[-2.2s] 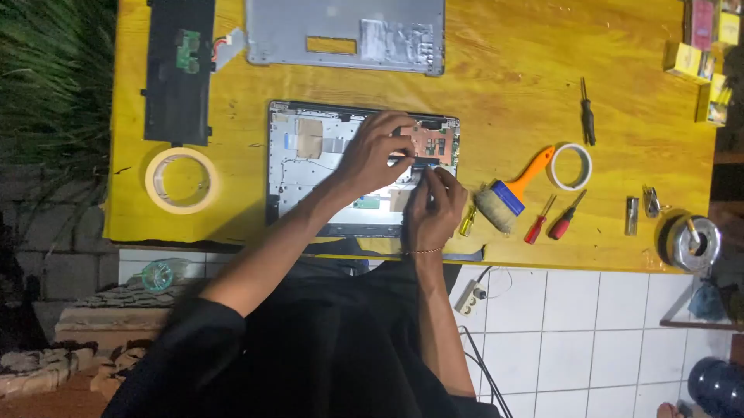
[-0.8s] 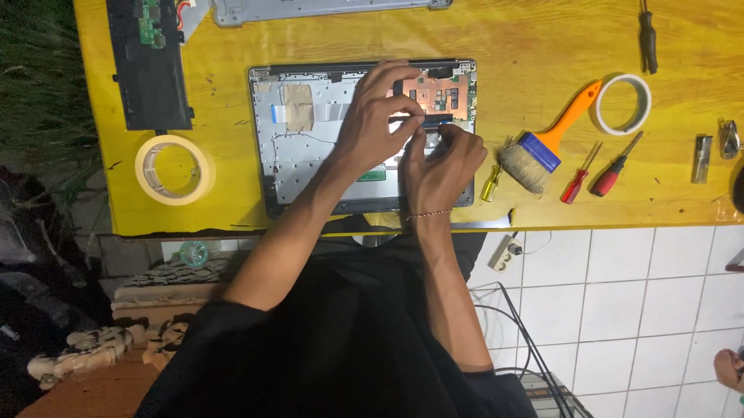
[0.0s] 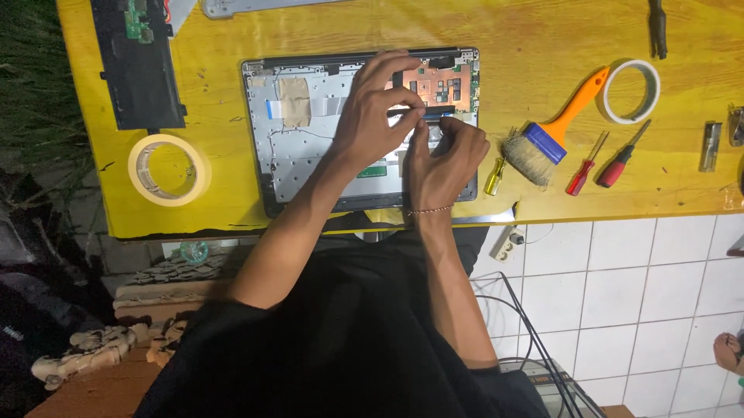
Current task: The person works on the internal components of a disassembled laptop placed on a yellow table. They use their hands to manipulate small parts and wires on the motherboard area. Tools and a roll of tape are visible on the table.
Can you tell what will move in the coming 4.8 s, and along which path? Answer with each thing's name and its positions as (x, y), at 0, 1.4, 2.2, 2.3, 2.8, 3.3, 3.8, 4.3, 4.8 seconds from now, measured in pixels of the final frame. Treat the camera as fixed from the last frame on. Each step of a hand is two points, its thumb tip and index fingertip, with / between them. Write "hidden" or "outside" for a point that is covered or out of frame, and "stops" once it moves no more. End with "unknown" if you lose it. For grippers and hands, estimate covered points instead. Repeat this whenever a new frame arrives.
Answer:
right hand: (424, 122)/(441, 122) (438, 121)/(447, 125) (456, 125)/(451, 124) (454, 124)/(450, 124) (443, 112)/(453, 122) stops

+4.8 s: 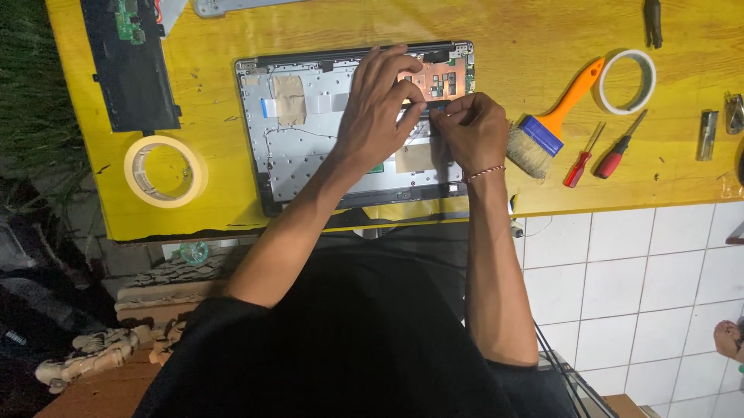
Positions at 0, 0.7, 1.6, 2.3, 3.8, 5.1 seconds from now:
right hand: (434, 112)/(448, 115) (433, 113)/(449, 117) (427, 113)/(450, 116) (447, 109)/(443, 106) (450, 104)/(447, 104) (439, 115)/(453, 97)

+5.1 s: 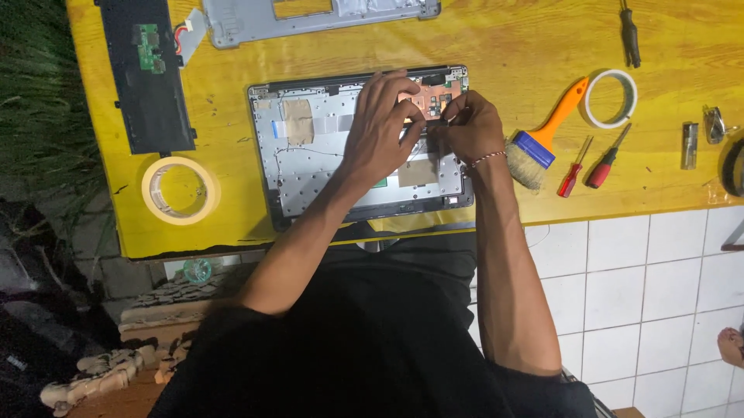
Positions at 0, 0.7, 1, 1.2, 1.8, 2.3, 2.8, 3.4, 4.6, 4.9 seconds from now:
right hand: (437, 134)/(450, 117) (454, 122)/(447, 119) (435, 143)/(429, 130) (433, 142)/(423, 132) (434, 141)/(428, 127) (439, 139)/(429, 132) (442, 138)/(427, 131) (445, 137)/(437, 129) (445, 141)/(432, 136) (446, 144)/(431, 135)

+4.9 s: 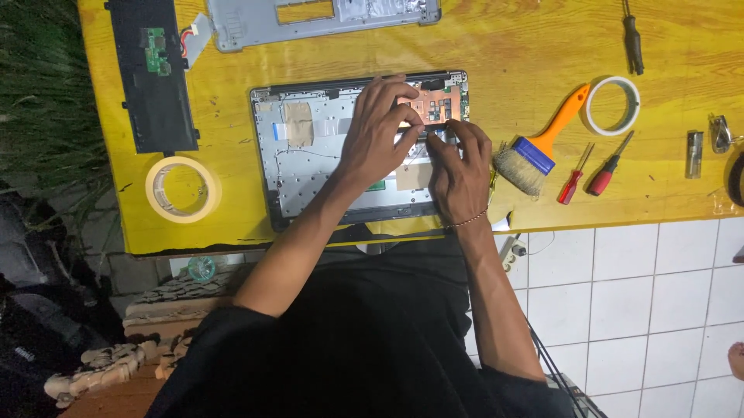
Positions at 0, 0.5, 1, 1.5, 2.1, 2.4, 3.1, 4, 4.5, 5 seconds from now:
thin black wire: (324, 156) (326, 156) (327, 156) (329, 155) (331, 155) (330, 156) (330, 155) (329, 155) (296, 154) (296, 154)
left hand: (421, 125)/(414, 125) (424, 133)/(417, 128) (426, 136)/(418, 128) (422, 130)/(417, 128) (423, 125)/(416, 124) (423, 119)/(416, 123) (431, 142)/(420, 127) (427, 133)/(423, 119) (367, 178)/(367, 166) (371, 189)/(373, 171)
right hand: (445, 146)/(430, 138) (468, 147)/(452, 129) (454, 146)/(437, 140) (457, 148)/(443, 138) (457, 147)/(456, 141) (477, 146)/(473, 130) (479, 149)/(468, 128) (467, 155)/(451, 138) (464, 158)/(454, 138) (398, 177)/(411, 177)

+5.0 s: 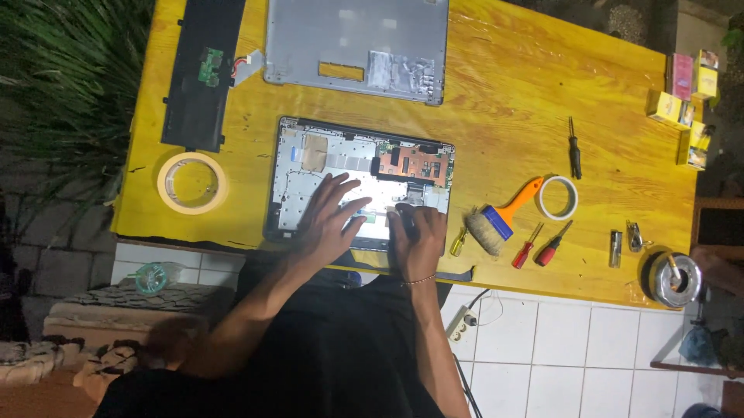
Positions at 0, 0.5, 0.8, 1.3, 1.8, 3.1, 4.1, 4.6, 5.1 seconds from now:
thin black wire: (309, 174) (324, 181) (326, 180) (327, 181) (335, 183) (329, 178) (329, 178) (329, 178) (335, 180)
left hand: (364, 218)/(371, 203) (383, 210)/(390, 200) (387, 208)/(391, 205) (389, 208)/(390, 207) (412, 182)/(410, 182) (411, 178)/(410, 180) (409, 176)/(411, 175) (411, 176)/(410, 178) (410, 190)/(417, 188)
right hand: (390, 213)/(400, 214) (393, 206)/(397, 205) (394, 208)/(396, 204) (399, 213)/(395, 207) (426, 205)/(426, 195) (408, 191)/(427, 192) (411, 189)/(429, 190) (411, 190)/(428, 192) (422, 195)/(433, 194)

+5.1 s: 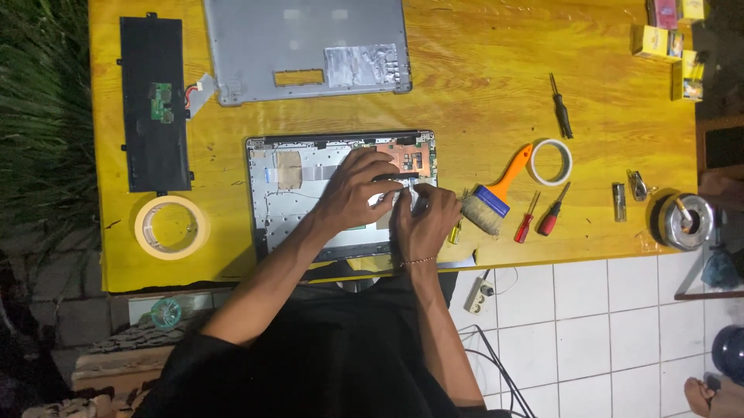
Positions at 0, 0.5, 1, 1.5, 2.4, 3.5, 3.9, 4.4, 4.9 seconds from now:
left hand: (393, 191)/(399, 188) (390, 193)/(398, 185) (377, 203)/(397, 190) (389, 205)/(396, 194) (391, 185)/(391, 185) (397, 169)/(395, 183) (393, 173)/(394, 185) (393, 184)/(391, 192) (389, 205)/(392, 199)
right hand: (407, 192)/(417, 189) (409, 200)/(420, 200) (416, 213)/(420, 206) (416, 214)/(429, 197) (416, 214)/(426, 197) (412, 211)/(419, 195) (405, 214)/(402, 187) stops

